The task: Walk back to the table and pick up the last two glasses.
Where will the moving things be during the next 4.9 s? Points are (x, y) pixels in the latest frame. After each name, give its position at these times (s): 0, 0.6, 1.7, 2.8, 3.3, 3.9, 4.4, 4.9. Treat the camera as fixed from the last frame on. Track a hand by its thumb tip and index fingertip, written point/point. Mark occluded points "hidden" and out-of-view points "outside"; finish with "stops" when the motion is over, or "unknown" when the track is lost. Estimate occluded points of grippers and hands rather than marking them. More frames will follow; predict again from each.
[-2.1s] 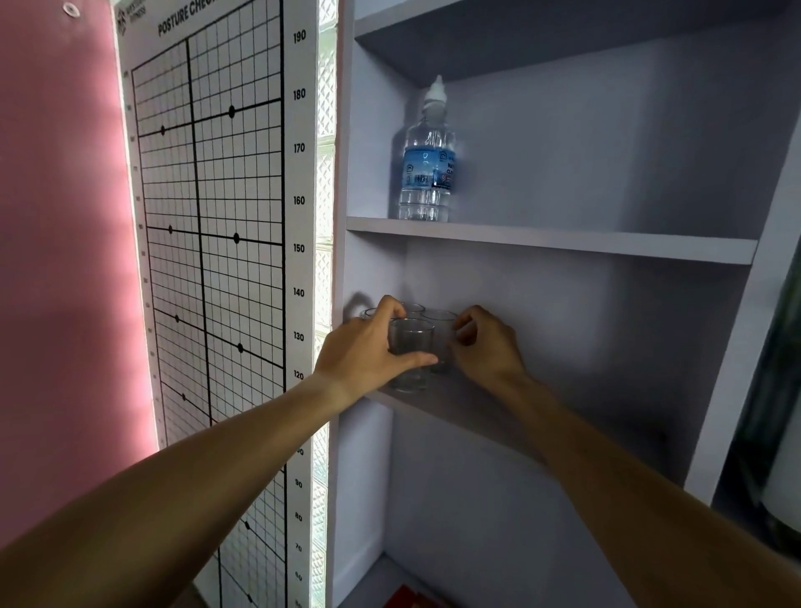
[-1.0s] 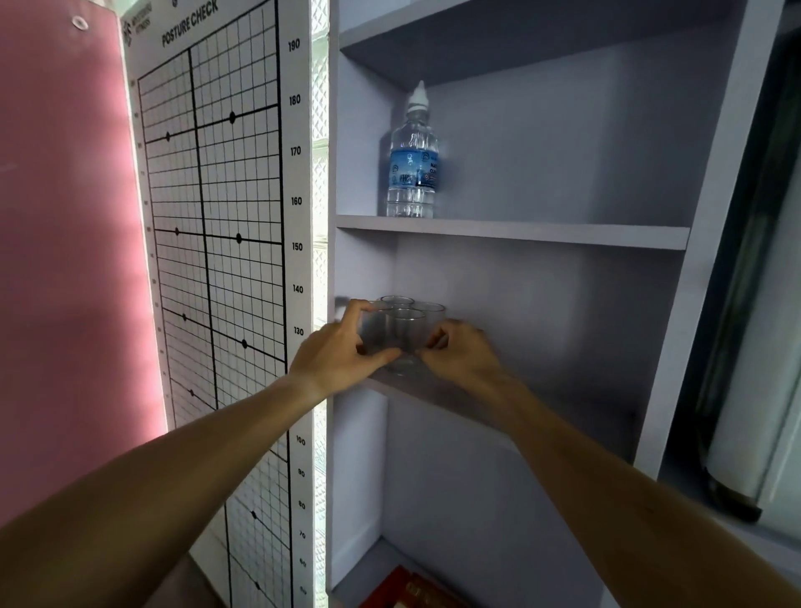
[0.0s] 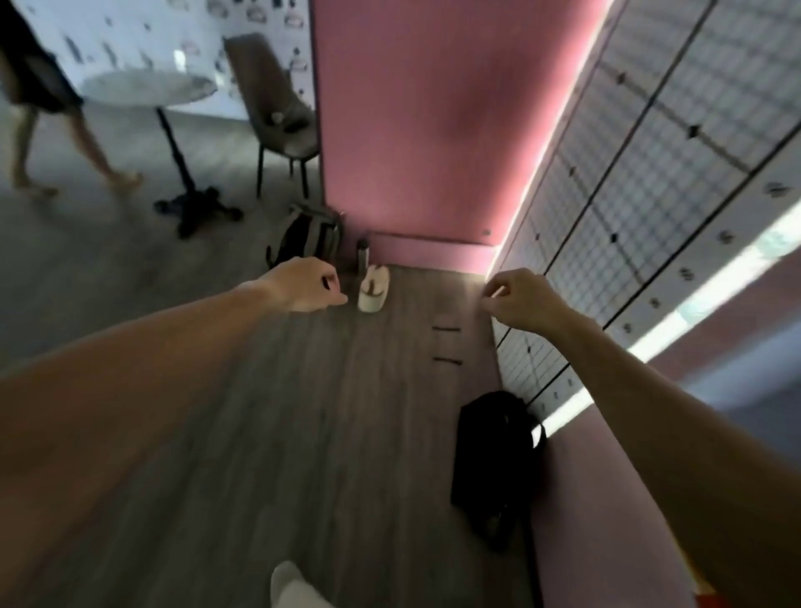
left hand: (347, 302)/(333, 303) outside (163, 330)/(170, 333) (116, 186)/(120, 185) (127, 138)/(129, 147) (119, 81)/(118, 80) (122, 69)/(119, 71) (126, 72)/(118, 75)
right hand: (483, 305)/(480, 307) (376, 561)/(382, 575) (287, 303)/(287, 311) (219, 180)/(217, 182) (203, 148)/(201, 149) (174, 86)/(172, 86) (141, 63)/(138, 62) (123, 62)/(124, 65)

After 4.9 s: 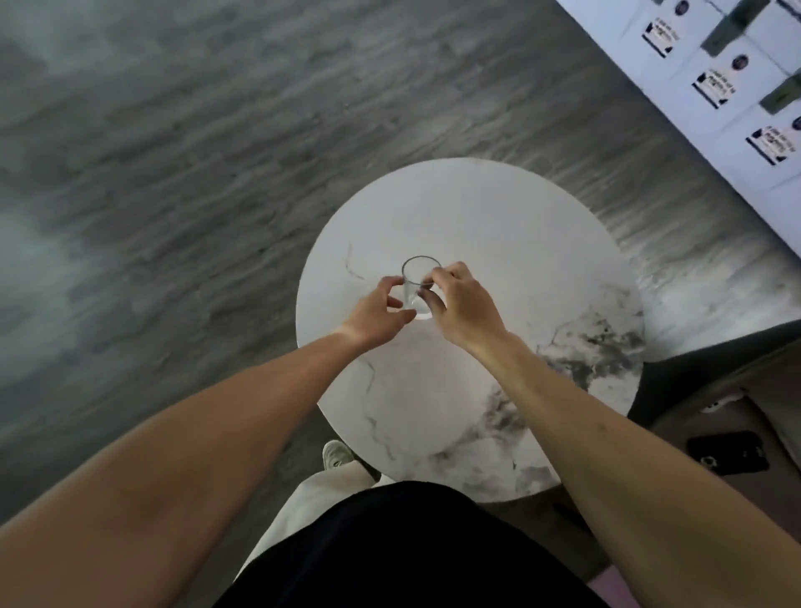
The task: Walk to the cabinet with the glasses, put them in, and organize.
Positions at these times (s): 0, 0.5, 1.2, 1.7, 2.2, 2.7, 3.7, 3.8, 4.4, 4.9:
clear drinking glass: (421, 286) (32, 143) hidden hidden hidden hidden hidden hidden hidden hidden
left hand: (413, 310)/(403, 280) (41, 183)/outside unknown
right hand: (423, 290)/(426, 288) (7, 143)/(21, 141) unknown

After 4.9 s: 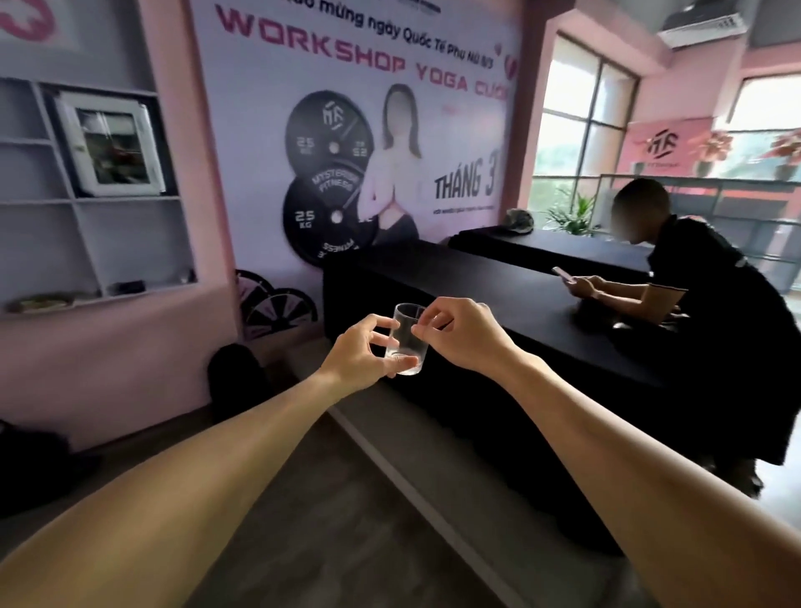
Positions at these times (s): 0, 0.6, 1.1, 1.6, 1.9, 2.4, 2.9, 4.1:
clear drinking glass: (407, 338) (300, 261) (234, 228) (149, 223) (94, 208) (36, 208) (3, 181) outside
left hand: (418, 361)/(400, 326) (308, 276)/(298, 258) (244, 237)/(229, 227) (160, 231)/(142, 221) (106, 220)/(86, 206) (49, 219)/(27, 206) (16, 189)/outside outside
right hand: (413, 327)/(418, 328) (302, 254)/(307, 253) (236, 221)/(240, 223) (151, 219)/(154, 219) (96, 204)/(100, 204) (38, 203)/(41, 203) (7, 179)/(8, 178) outside

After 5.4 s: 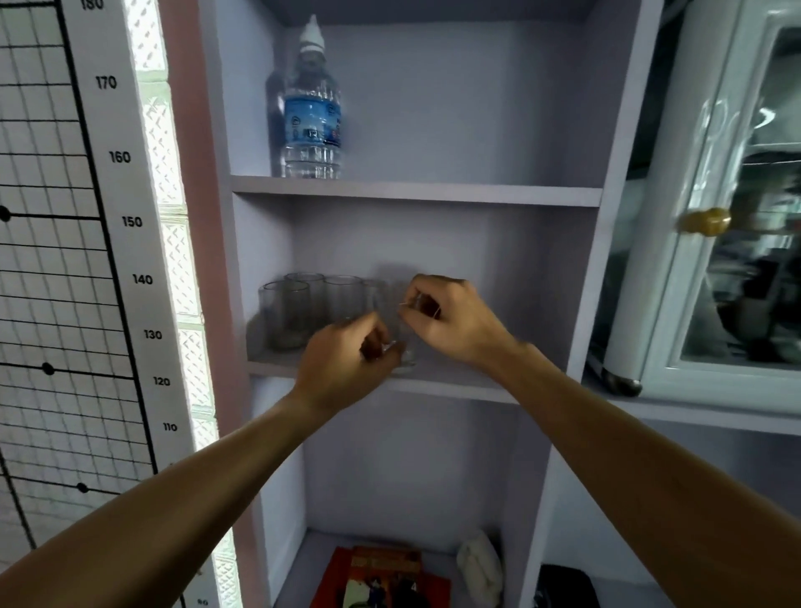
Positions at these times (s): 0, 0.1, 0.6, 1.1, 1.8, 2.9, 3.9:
clear drinking glass: (285, 315) (285, 315) (285, 315) (285, 315) (290, 327) (467, 319) (465, 314)
clear drinking glass: (409, 322) (422, 322) (429, 315) (424, 313) stops
left hand: (400, 345)/(379, 348) (422, 344)/(403, 347) (440, 347)/(435, 331) (404, 348)/(397, 341) (297, 343)/(288, 321) (481, 354)/(457, 323) (419, 335)/(410, 309)
right hand: (404, 310)/(413, 313) (427, 310)/(434, 314) (455, 312)/(444, 293) (433, 306)/(423, 296) (313, 303)/(305, 301) (476, 301)/(476, 303) (458, 310)/(466, 282)

